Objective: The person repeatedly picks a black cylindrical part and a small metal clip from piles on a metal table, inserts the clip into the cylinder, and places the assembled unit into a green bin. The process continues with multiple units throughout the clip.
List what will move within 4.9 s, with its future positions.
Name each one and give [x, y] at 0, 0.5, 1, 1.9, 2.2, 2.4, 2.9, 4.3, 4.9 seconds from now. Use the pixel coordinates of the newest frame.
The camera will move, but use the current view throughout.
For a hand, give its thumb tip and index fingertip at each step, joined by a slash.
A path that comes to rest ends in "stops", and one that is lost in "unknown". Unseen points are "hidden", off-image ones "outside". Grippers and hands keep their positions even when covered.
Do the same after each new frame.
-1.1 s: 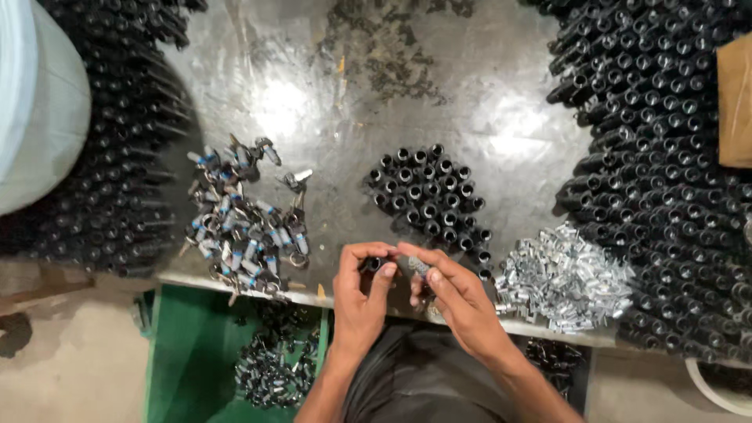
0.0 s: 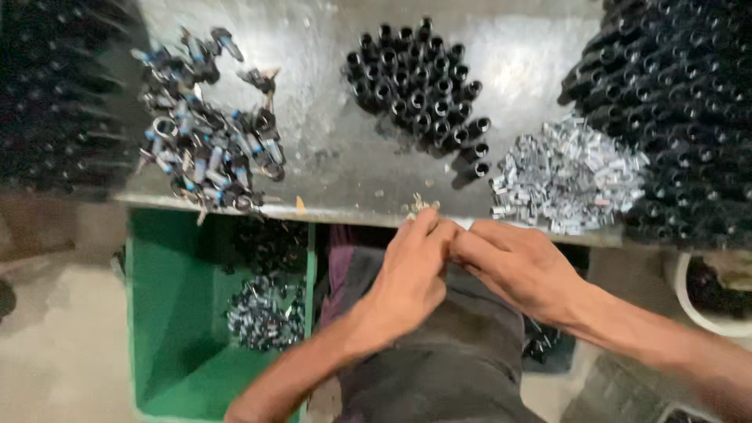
black cylindrical housing: hidden [422, 250] [395, 239] [406, 243] [402, 221] [400, 206] hidden [355, 117] [356, 121]
lock core with blue band and key: hidden [446, 255] [415, 249] [424, 251] [418, 228] [414, 216] [416, 204] hidden hidden
black cylindrical housing: [399, 112] [399, 112] [399, 112] [399, 112] [399, 112] [399, 112] [399, 112] [416, 222] hidden
left hand: [438, 263]/[455, 233] [400, 269]/[422, 226] [388, 216]/[405, 220] [390, 216]/[403, 233] [391, 189]/[393, 214] [395, 171]/[394, 194] [380, 181]/[389, 157] [406, 229]/[427, 213] [350, 124]/[341, 105]
right hand: [465, 270]/[458, 255] [437, 264]/[434, 252] [416, 266]/[427, 253] [413, 259]/[421, 250] [410, 237]/[419, 227] [404, 221]/[417, 220] [429, 208]/[420, 236] [422, 236]/[429, 229] [410, 206]/[431, 194]

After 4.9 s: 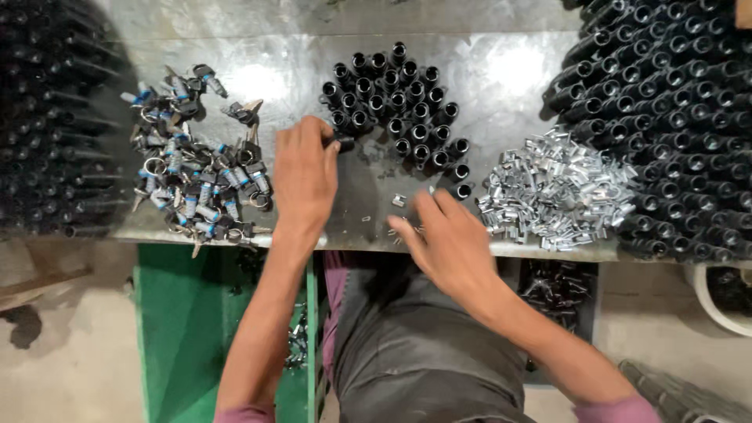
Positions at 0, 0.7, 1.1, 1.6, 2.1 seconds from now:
black cylindrical housing: [340, 145] [371, 224] [381, 227] [365, 208] [365, 208]
small silver metal clip: [399, 201] [385, 216] hidden hidden hidden
left hand: [335, 147]/[324, 130] [376, 234]/[372, 208] [386, 239]/[387, 208] [339, 188]/[316, 168] [255, 149]/[240, 140]
right hand: [398, 225]/[420, 212] [395, 227]/[391, 214] [401, 229]/[396, 212] [394, 258]/[390, 238] [419, 261]/[411, 249]

